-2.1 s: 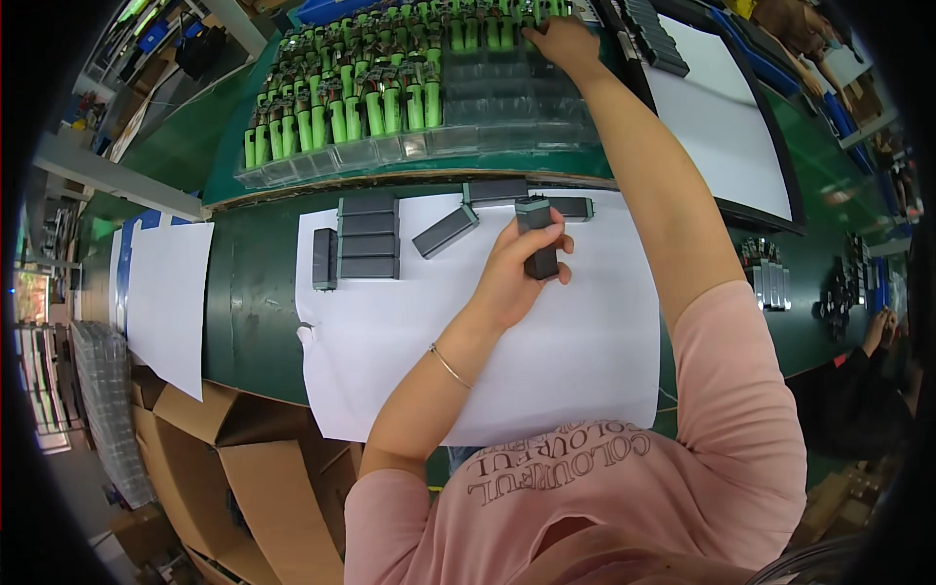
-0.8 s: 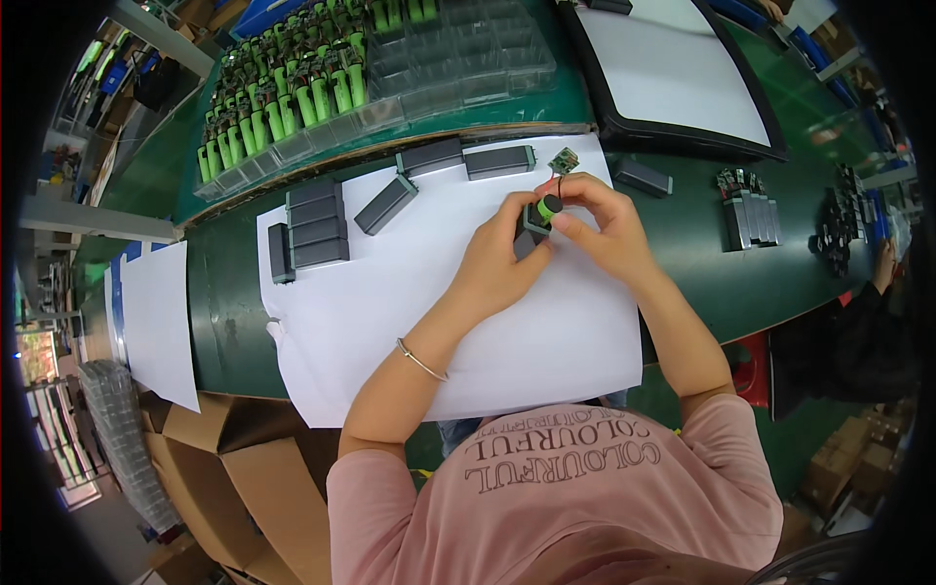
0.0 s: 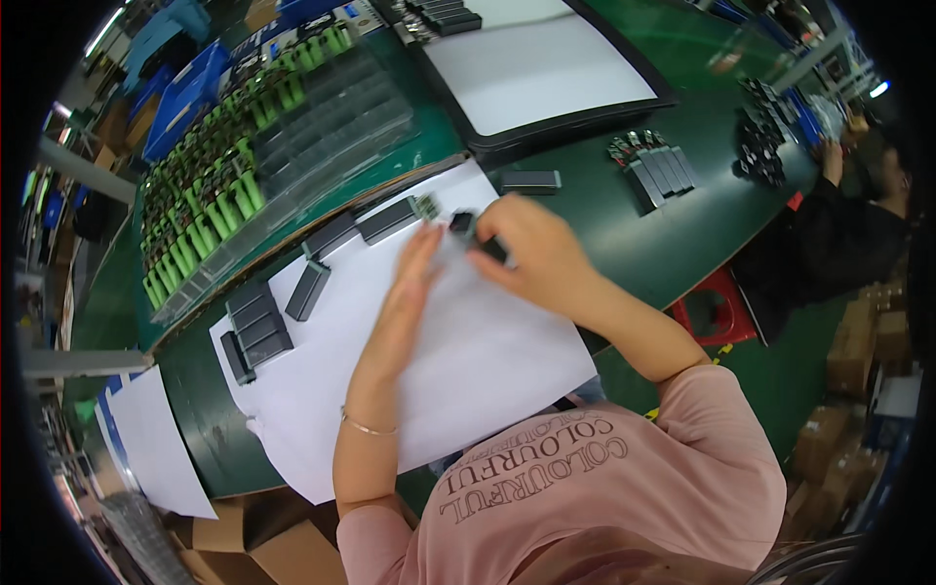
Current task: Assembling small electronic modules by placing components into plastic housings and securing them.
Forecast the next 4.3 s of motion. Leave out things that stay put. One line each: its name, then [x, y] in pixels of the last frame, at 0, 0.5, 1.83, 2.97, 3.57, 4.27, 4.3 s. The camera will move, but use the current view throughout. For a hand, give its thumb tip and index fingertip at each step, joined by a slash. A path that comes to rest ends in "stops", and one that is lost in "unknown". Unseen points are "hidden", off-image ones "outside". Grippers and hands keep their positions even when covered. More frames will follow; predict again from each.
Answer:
dark gray plastic housing: [480, 240] [635, 184] stops
dark gray plastic housing: [307, 291] [330, 266] [430, 275] [442, 278] [430, 293] [469, 258] [489, 245]
green battery with circuit board: hidden hidden [468, 206] [465, 230] [443, 252] [461, 232] [480, 222]
left hand: [404, 271]/[431, 231] [347, 273]/[316, 254] [462, 280]/[429, 256] [475, 293]/[456, 260] [445, 267]/[459, 243] [446, 275]/[427, 230] [426, 268]/[403, 226]
right hand: [484, 254]/[499, 232] [616, 173]/[630, 163] [468, 196]/[468, 168] [459, 232]/[450, 196] [452, 258]/[434, 243] [483, 264]/[501, 248] [502, 251]/[520, 237]

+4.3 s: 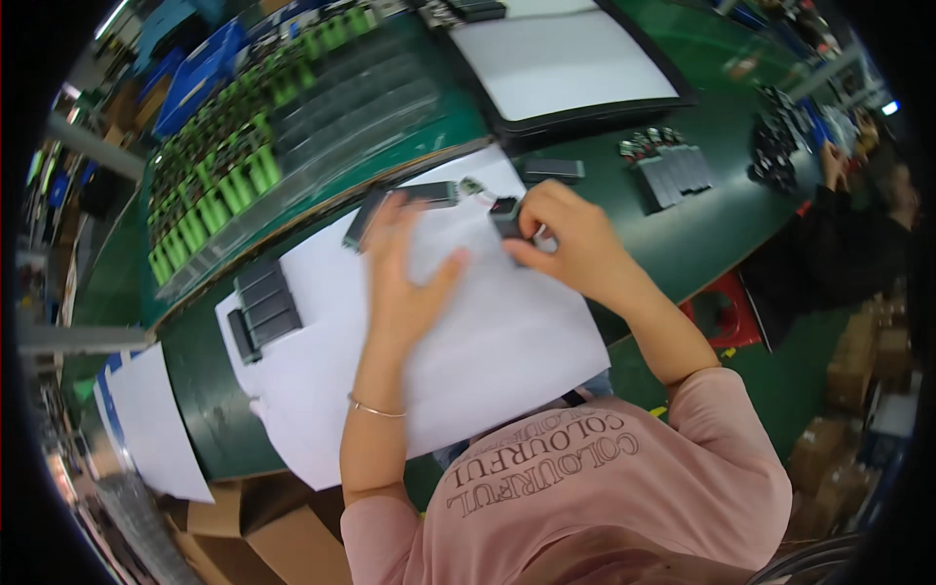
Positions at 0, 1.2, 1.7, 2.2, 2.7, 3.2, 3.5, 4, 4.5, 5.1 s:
dark gray plastic housing: [515, 230] hidden [631, 196] stops
dark gray plastic housing: [364, 218] [417, 240] [374, 252] [434, 262] [468, 253] [458, 264] [486, 264] [423, 255] [590, 193] [629, 194]
green battery with circuit board: hidden [284, 151] [408, 180] [482, 227] [492, 199] [464, 235] hidden hidden hidden hidden
left hand: [446, 252]/[423, 208] [429, 220]/[424, 214] [373, 217]/[381, 216] [475, 244]/[462, 233] [495, 266]/[481, 246] [480, 270]/[463, 219] [493, 244]/[509, 227] [419, 231]/[438, 231] [476, 251]/[446, 197] [469, 250]/[445, 199]
right hand: [523, 238]/[543, 225] [273, 158]/[278, 125] [403, 179]/[397, 111] [494, 209]/[467, 212] [512, 180]/[481, 165] [472, 256]/[447, 234] [489, 267]/[463, 242] [466, 253]/[464, 218] [578, 202]/[601, 197] [622, 197]/[638, 192]

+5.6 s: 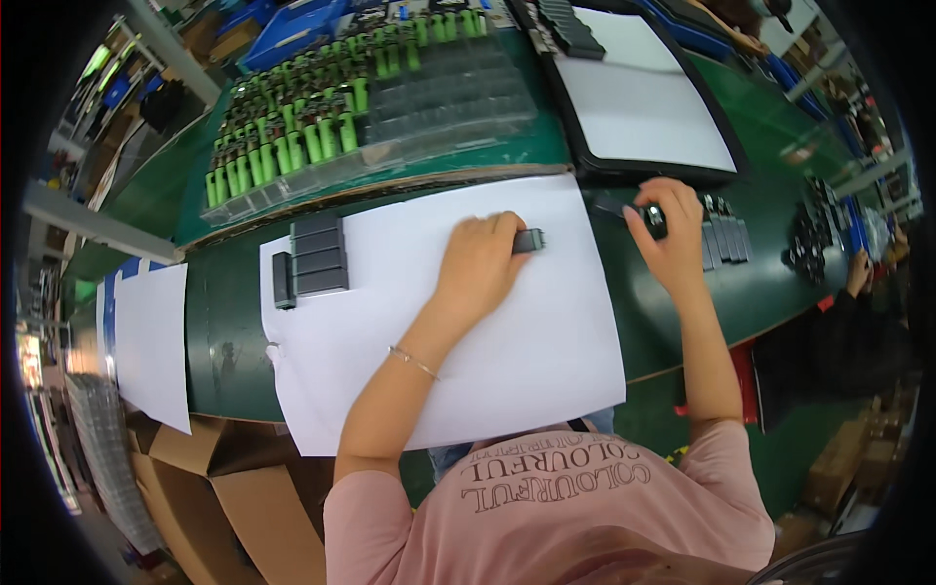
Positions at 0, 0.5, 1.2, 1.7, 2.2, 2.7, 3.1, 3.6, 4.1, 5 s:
dark gray plastic housing: [519, 241] [451, 235] [503, 245] [505, 259] [512, 280] [516, 280] [510, 282] [522, 279] [502, 294] [672, 256]
green battery with circuit board: hidden hidden [538, 200] [536, 227] [530, 256] [537, 253] [528, 257] [544, 251] [515, 271] hidden
left hand: [514, 250]/[511, 226] [483, 231]/[468, 208] [523, 258]/[505, 224] [527, 268]/[504, 239] [540, 291]/[530, 256] [539, 298]/[533, 278] [530, 299]/[523, 284] [539, 295]/[534, 269] [510, 256]/[530, 277] [563, 314]/[568, 276]
right hand: [630, 210]/[642, 201] [408, 52]/[432, 45] [530, 206]/[531, 174] [543, 220]/[530, 205] [530, 272]/[515, 250] [543, 272]/[520, 248] [522, 266]/[515, 251] [538, 271]/[528, 252] [510, 290]/[495, 251] [662, 255]/[676, 249]

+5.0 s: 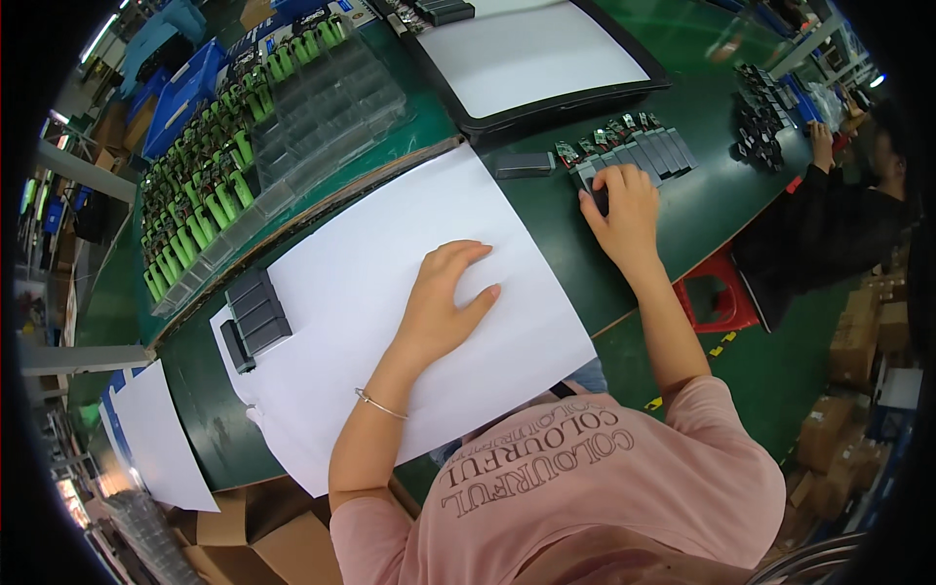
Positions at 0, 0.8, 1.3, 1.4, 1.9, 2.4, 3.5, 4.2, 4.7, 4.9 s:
dark gray plastic housing: hidden [355, 239] [333, 240] [337, 233] [356, 238] [374, 236] [423, 267] [399, 280] [476, 217] [563, 192]
green battery with circuit board: hidden hidden hidden hidden hidden [311, 139] [420, 240] [397, 260] [460, 204] hidden
left hand: [495, 289]/[489, 249] [362, 222]/[364, 206] [311, 230]/[343, 206] [305, 227]/[343, 197] [351, 225]/[354, 215] [393, 237]/[390, 226] [443, 278]/[440, 250] [392, 259]/[411, 272] [414, 261]/[436, 228] [455, 285]/[453, 249]
right hand: [589, 193]/[602, 182] [439, 124]/[440, 103] [281, 92]/[299, 76] [285, 89]/[302, 73] [277, 103]/[284, 72] [300, 144]/[300, 114] [421, 260]/[407, 237] [410, 288]/[404, 239] [474, 242]/[485, 223] [554, 200]/[563, 188]

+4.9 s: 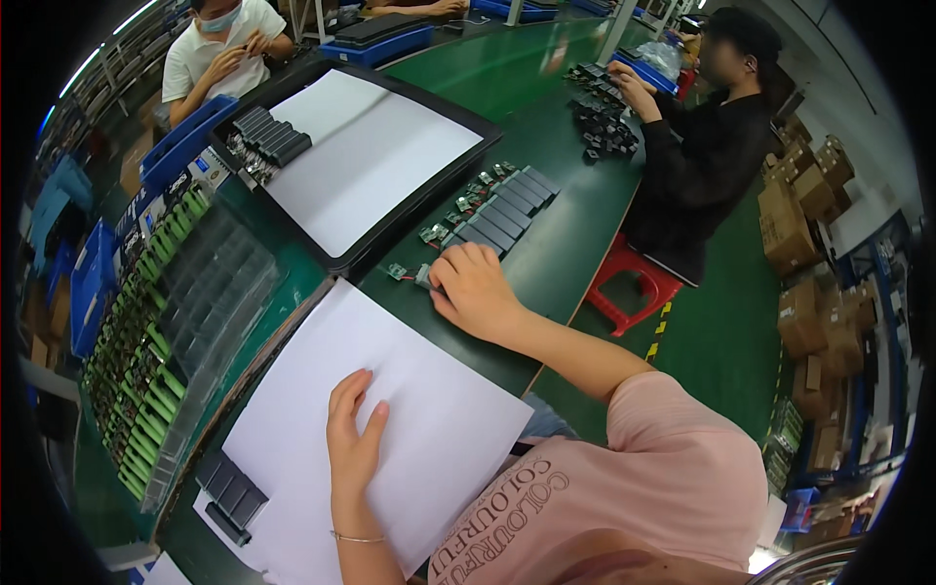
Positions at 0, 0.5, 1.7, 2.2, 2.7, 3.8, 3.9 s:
dark gray plastic housing: [442, 284] [456, 267] [515, 211] [512, 178] [508, 156] [494, 133] [494, 132]
row of gray modules with circuit boards: [524, 196] [520, 195] [540, 148] [533, 126] [531, 115] [536, 105] [538, 105]
left hand: [384, 406]/[369, 375] [385, 413]/[374, 385] [427, 384]/[421, 357] [506, 312]/[498, 281] [511, 308]/[503, 268] stops
right hand: [438, 294]/[440, 281] [459, 283]/[464, 227] [520, 225]/[510, 180] [517, 189]/[505, 151] [510, 168]/[503, 132] [490, 144]/[503, 109] [489, 144]/[504, 108]

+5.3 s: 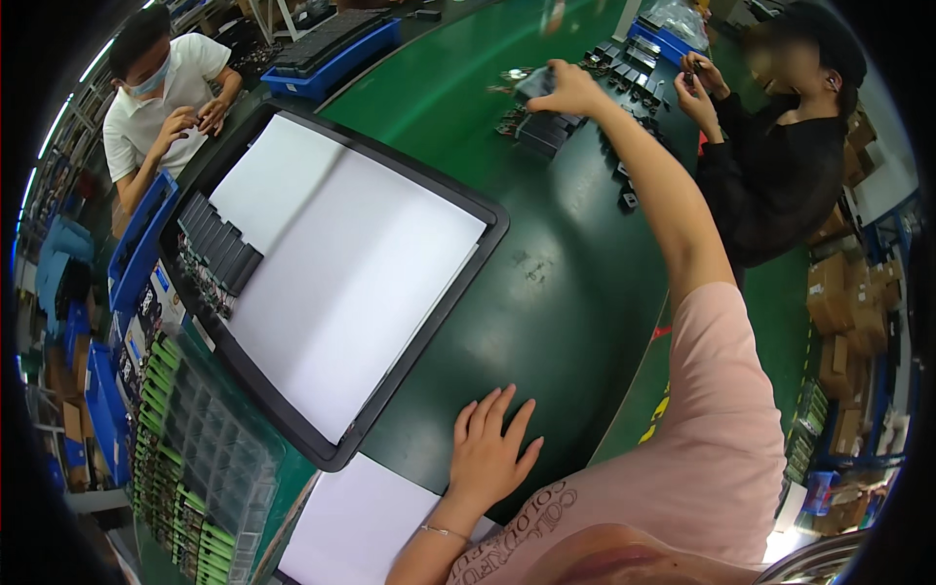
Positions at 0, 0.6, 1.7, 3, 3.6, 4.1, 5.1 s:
row of gray modules with circuit boards: [541, 105] [547, 119] [556, 111] [537, 116] [544, 114] [549, 117] [489, 95]
right hand: [528, 106]/[549, 62] [579, 92]/[593, 96] [540, 144]/[540, 122] [555, 94]/[583, 101] [560, 89]/[588, 95] [567, 99]/[585, 97] [505, 71]/[523, 74]

